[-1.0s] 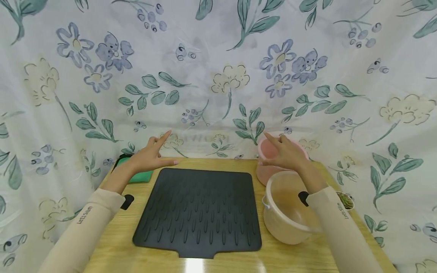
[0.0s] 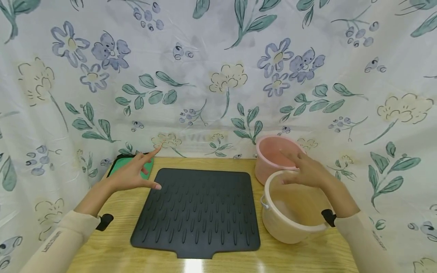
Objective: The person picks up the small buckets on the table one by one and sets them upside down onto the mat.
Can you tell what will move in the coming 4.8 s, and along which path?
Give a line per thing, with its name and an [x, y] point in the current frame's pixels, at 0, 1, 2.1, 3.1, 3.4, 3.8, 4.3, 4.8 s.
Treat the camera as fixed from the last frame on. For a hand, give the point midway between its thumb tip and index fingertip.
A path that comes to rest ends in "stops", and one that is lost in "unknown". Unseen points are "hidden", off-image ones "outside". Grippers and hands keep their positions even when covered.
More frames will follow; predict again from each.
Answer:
left hand: [155, 166] [147, 186] [141, 202] [138, 218] stops
right hand: [276, 166] [294, 179] [315, 191] [321, 194] [321, 196] [321, 199] unknown

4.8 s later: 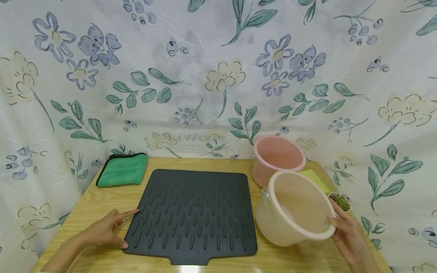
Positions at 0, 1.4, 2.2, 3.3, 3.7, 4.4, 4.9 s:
cream plastic bucket: [294, 209] [267, 206] [255, 207] [243, 202] [238, 201] [232, 199] [228, 198]
left hand: [130, 226] [130, 226] [130, 226] [130, 225] [130, 225] [130, 224] [136, 211]
right hand: [326, 208] [297, 210] [284, 211] [270, 207] [265, 206] [259, 205] [255, 204]

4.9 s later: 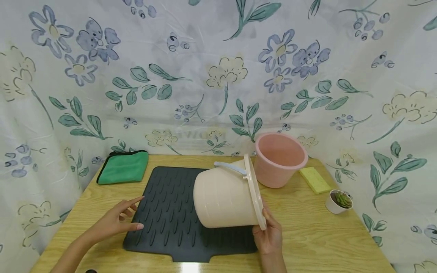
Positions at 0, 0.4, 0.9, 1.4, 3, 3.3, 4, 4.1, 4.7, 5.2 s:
cream plastic bucket: [229, 196] [227, 194] [225, 194] [224, 194] [217, 198] [212, 198] [212, 196] [212, 192] [204, 189] [195, 189]
left hand: [137, 209] [144, 200] [154, 196] [168, 194] [181, 185] unknown
right hand: [257, 202] [254, 203] [252, 208] [251, 211] [243, 213] [239, 207] [235, 216] [235, 216] [238, 203] [244, 205]

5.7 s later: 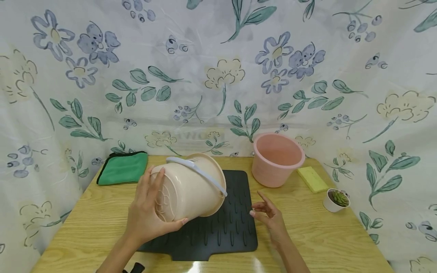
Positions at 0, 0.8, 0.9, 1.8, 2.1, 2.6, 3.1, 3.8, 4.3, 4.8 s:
cream plastic bucket: [186, 188] [169, 186] [167, 187] [156, 191] [154, 194] [158, 196] [162, 195] stops
left hand: [170, 195] [155, 190] [154, 190] [148, 192] [147, 191] [156, 186] [163, 180] [167, 174] stops
right hand: [251, 201] [267, 194] [269, 193] [280, 185] [285, 181] stops

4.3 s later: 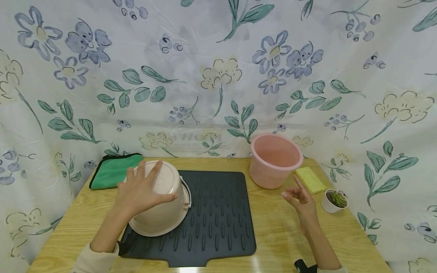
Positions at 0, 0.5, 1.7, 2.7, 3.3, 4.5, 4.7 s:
left hand: [164, 177] [164, 176] [164, 175] [154, 192] [162, 216] [169, 229] [169, 234]
right hand: [285, 184] [285, 184] [292, 169] [291, 162] stops

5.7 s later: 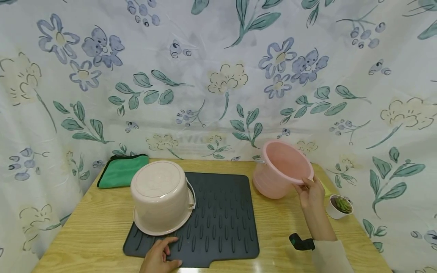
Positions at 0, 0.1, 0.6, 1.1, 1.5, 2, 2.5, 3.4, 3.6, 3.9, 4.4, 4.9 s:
pink plastic bucket: [282, 170] [282, 170] [285, 171] [284, 174] [283, 178] [280, 181] [277, 185] [270, 192] [268, 194] [266, 195] [258, 198] [255, 200]
right hand: [302, 173] [303, 174] [309, 177] [310, 184] [309, 191] [306, 196] [303, 204] [295, 212] [293, 214] [290, 217] [281, 220] [279, 224]

